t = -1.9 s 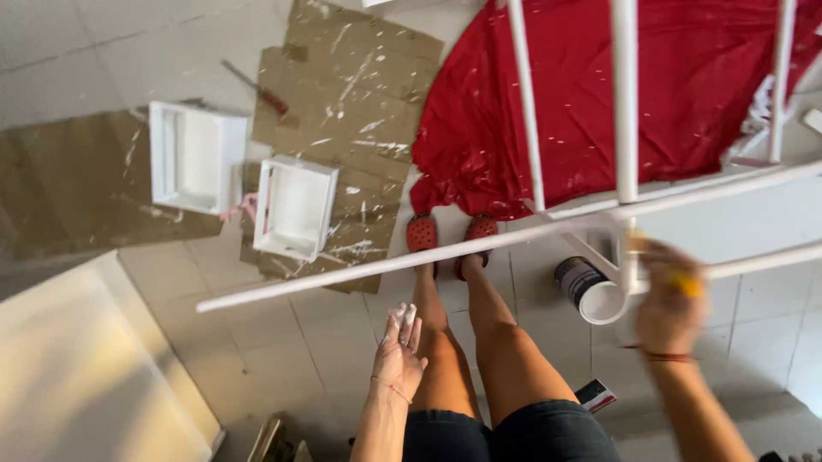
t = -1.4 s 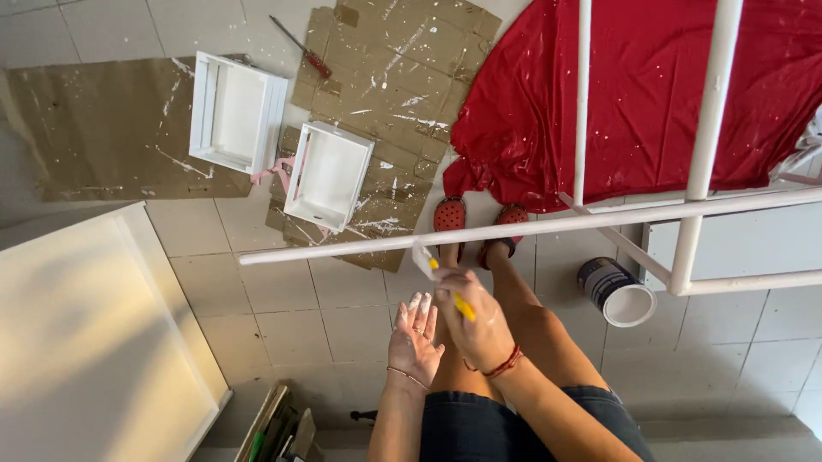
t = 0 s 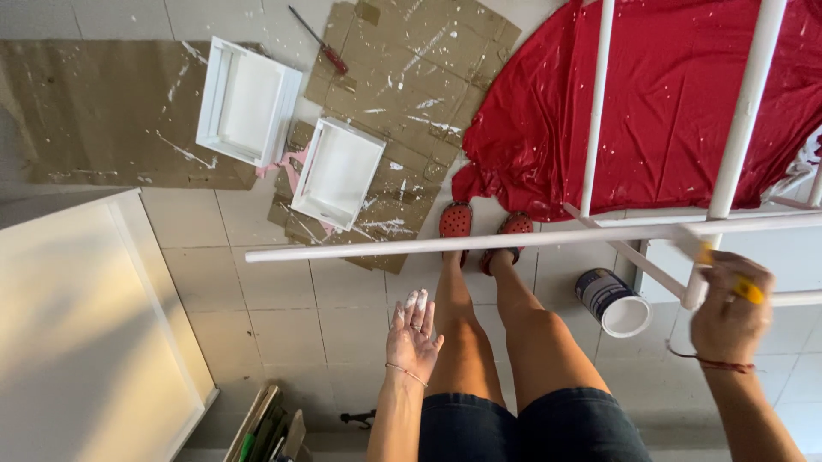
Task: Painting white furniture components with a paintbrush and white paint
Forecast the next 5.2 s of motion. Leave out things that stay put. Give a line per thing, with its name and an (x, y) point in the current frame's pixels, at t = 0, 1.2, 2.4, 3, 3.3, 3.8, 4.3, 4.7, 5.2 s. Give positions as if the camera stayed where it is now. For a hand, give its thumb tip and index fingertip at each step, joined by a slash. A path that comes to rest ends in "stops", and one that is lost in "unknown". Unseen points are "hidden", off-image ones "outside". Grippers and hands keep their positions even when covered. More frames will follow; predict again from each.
paintbrush with yellow handle: (714, 263) (533, 292) outside (732, 433) (669, 358) (626, 327) (624, 349) (624, 359) (685, 412)
left hand: (398, 302)/(412, 295) (411, 300)/(428, 289) (602, 397)/(616, 404) (611, 392)/(619, 398) (601, 368)/(606, 375) (550, 345)/(556, 348) (546, 350)/(553, 353) (550, 354)/(554, 358) (521, 369)/(526, 370)
right hand: (702, 273)/(698, 263) (544, 316)/(538, 310) outside (729, 430)/(741, 437) (667, 358)/(671, 359) (622, 329)/(627, 328) (637, 361)/(628, 360) (634, 369)/(625, 369) (687, 424)/(684, 413)

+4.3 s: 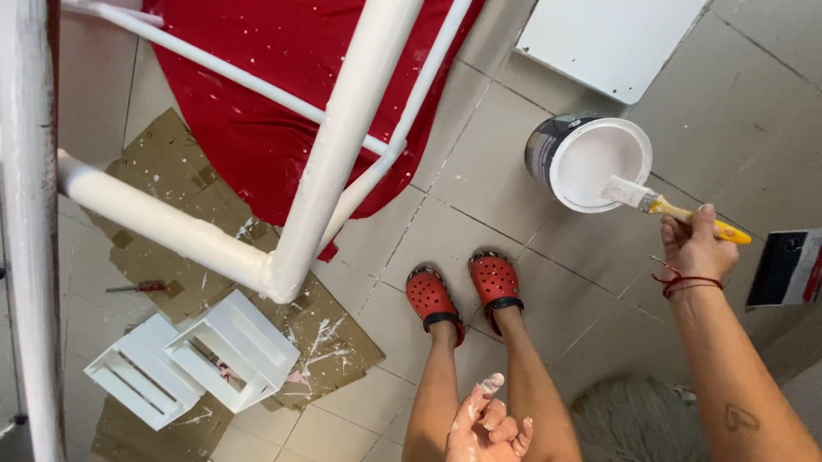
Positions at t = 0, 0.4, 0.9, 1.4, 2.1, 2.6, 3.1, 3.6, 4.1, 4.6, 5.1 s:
paintbrush with yellow handle: (668, 209) (690, 219) (811, 306) outside outside outside outside outside outside outside outside
left hand: (478, 387)/(496, 380) (479, 395)/(498, 389) outside outside outside outside outside outside outside outside outside
right hand: (707, 206)/(696, 218) (723, 218)/(711, 230) outside/(813, 310) outside outside outside outside outside outside outside outside

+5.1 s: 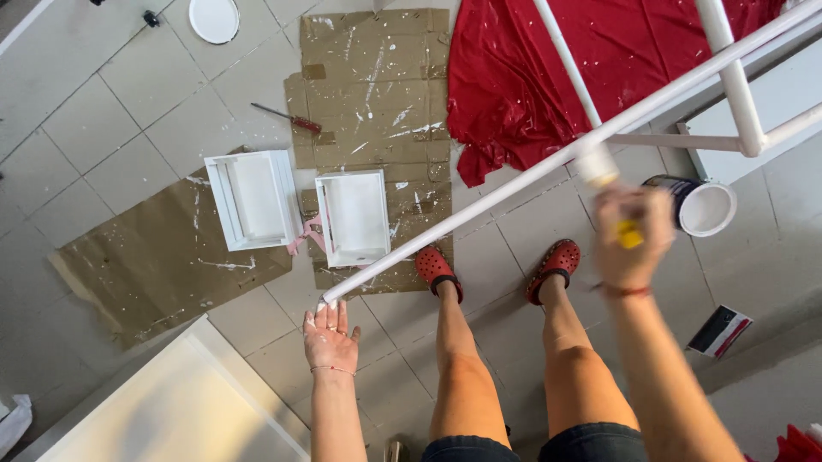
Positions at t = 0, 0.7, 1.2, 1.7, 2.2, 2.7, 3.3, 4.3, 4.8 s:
paintbrush with yellow handle: (610, 193) (624, 102) (610, 116) (682, 151) (677, 143) (638, 172) (462, 252) (451, 253) (344, 341)
right hand: (608, 197)/(617, 215) (615, 87)/(642, 86) (621, 91)/(634, 102) (682, 164)/(675, 155) (676, 158)/(668, 149) (630, 187)/(624, 185) (485, 267)/(467, 255) (458, 268)/(449, 269) (358, 355)/(346, 347)

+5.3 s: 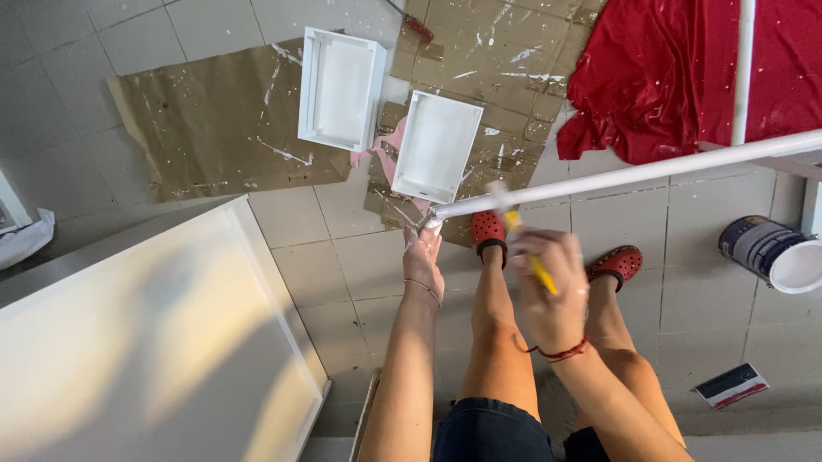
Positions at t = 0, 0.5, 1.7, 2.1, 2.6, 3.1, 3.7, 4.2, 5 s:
paintbrush with yellow handle: (519, 236) (495, 246) outside outside outside outside outside (640, 374) (457, 356)
left hand: (404, 228)/(415, 223) (401, 226)/(406, 224) (708, 362)/(703, 346) outside outside (751, 404)/(749, 393) (732, 429)/(726, 414) (547, 366)/(547, 365) (450, 352)/(447, 337)
right hand: (518, 253)/(512, 249) (498, 265)/(487, 260) outside outside outside outside outside (644, 374)/(652, 379) (468, 373)/(468, 365)

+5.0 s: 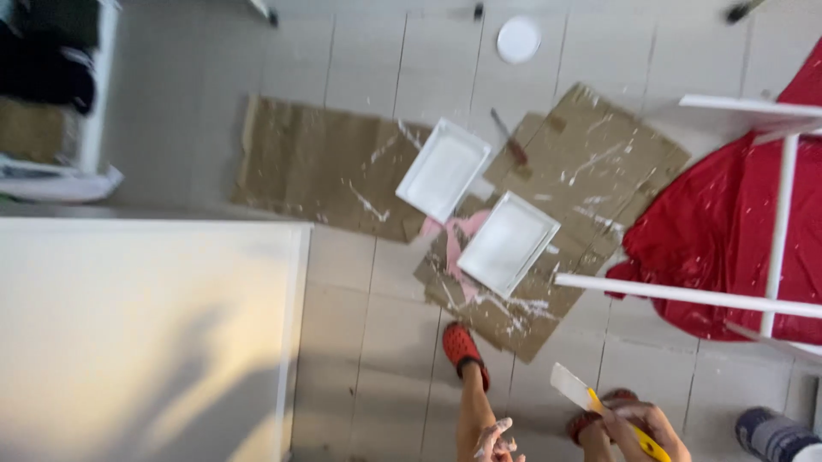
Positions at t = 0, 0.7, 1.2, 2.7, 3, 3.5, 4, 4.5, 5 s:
paintbrush with yellow handle: (604, 411) hidden hidden outside outside outside outside outside outside
left hand: (503, 440)/(503, 422) outside outside outside outside outside outside outside outside

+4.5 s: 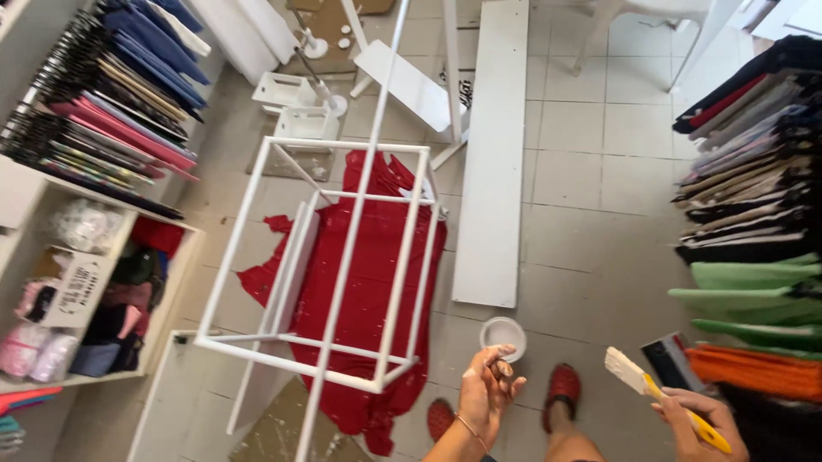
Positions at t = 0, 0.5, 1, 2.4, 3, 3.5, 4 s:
paintbrush with yellow handle: (661, 397) (774, 260) (741, 98) outside outside outside outside
left hand: (494, 351)/(509, 350) (606, 279)/(620, 276) (571, 94)/(580, 93) outside outside outside outside
right hand: (671, 395)/(671, 401) (788, 256)/(789, 261) (753, 92)/(758, 93) outside outside outside outside

